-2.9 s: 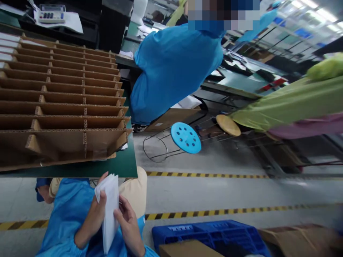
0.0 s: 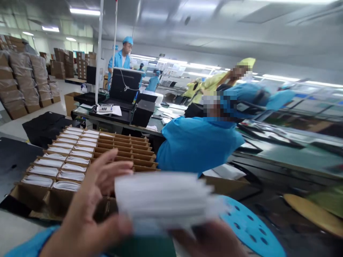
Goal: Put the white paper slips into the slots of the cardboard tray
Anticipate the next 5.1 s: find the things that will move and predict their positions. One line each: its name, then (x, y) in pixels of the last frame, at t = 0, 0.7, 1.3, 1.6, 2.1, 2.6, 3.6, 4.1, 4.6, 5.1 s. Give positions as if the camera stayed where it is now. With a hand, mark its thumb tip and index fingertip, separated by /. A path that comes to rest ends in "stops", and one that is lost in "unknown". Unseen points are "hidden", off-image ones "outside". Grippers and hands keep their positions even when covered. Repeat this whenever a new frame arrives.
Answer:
stack of white paper slips: (163, 200) (101, 119) (104, 122) (105, 121) (106, 119) (106, 122) (108, 131) (108, 132) stops
left hand: (123, 210)/(116, 159) (90, 108)/(90, 107) (98, 110)/(97, 107) (103, 115)/(101, 106) (106, 114)/(103, 107) (108, 118)/(106, 113) (110, 126)/(107, 128) (109, 130)/(105, 132) (105, 132)/(105, 133) (103, 133)/(104, 134)

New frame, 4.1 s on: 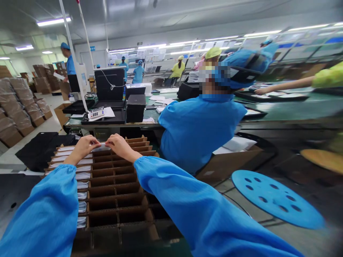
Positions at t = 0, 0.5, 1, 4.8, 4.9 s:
right hand: (105, 145)/(105, 147) (106, 146)/(106, 148) (107, 149)/(105, 152) (209, 243)/(215, 235) (209, 244)/(216, 236)

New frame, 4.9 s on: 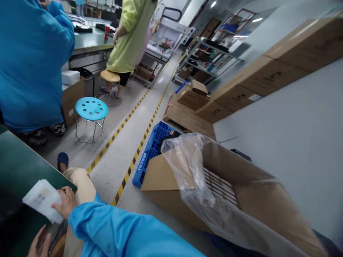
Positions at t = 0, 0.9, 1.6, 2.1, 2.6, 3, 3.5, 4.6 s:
stack of white paper slips: (44, 201) (55, 209) (54, 210) (58, 207) (58, 206) (56, 213) (45, 255) outside
left hand: (49, 230)/(44, 225) (43, 231)/(38, 227) (52, 229)/(48, 221) (42, 235)/(41, 225) (47, 231)/(44, 223) (39, 232)/(41, 227) outside outside
right hand: (49, 208)/(55, 192) (62, 212)/(64, 205) (63, 208)/(65, 202) (69, 203)/(71, 197) (67, 203)/(69, 196) (67, 209)/(69, 200) (57, 249)/(60, 233) outside

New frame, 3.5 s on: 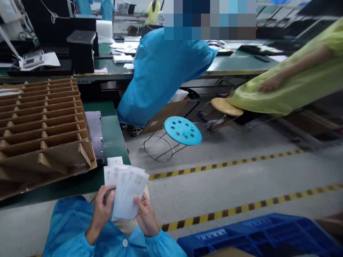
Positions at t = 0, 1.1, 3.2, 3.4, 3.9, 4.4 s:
stack of white paper slips: (126, 191) (89, 190) outside outside outside outside
left hand: (113, 192)/(116, 190) (75, 192)/(81, 187) unknown
right hand: (135, 196)/(134, 189) (99, 193)/(95, 190) (0, 95)/outside outside outside outside

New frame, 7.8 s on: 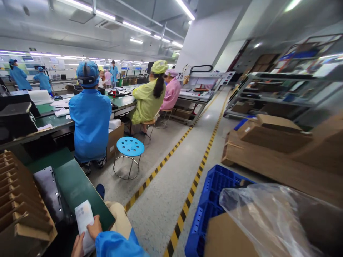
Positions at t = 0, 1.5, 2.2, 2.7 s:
stack of white paper slips: (86, 223) outside outside outside
left hand: (82, 233)/(84, 235) outside outside outside
right hand: (89, 229)/(91, 219) outside/(106, 248) outside/(100, 253) outside

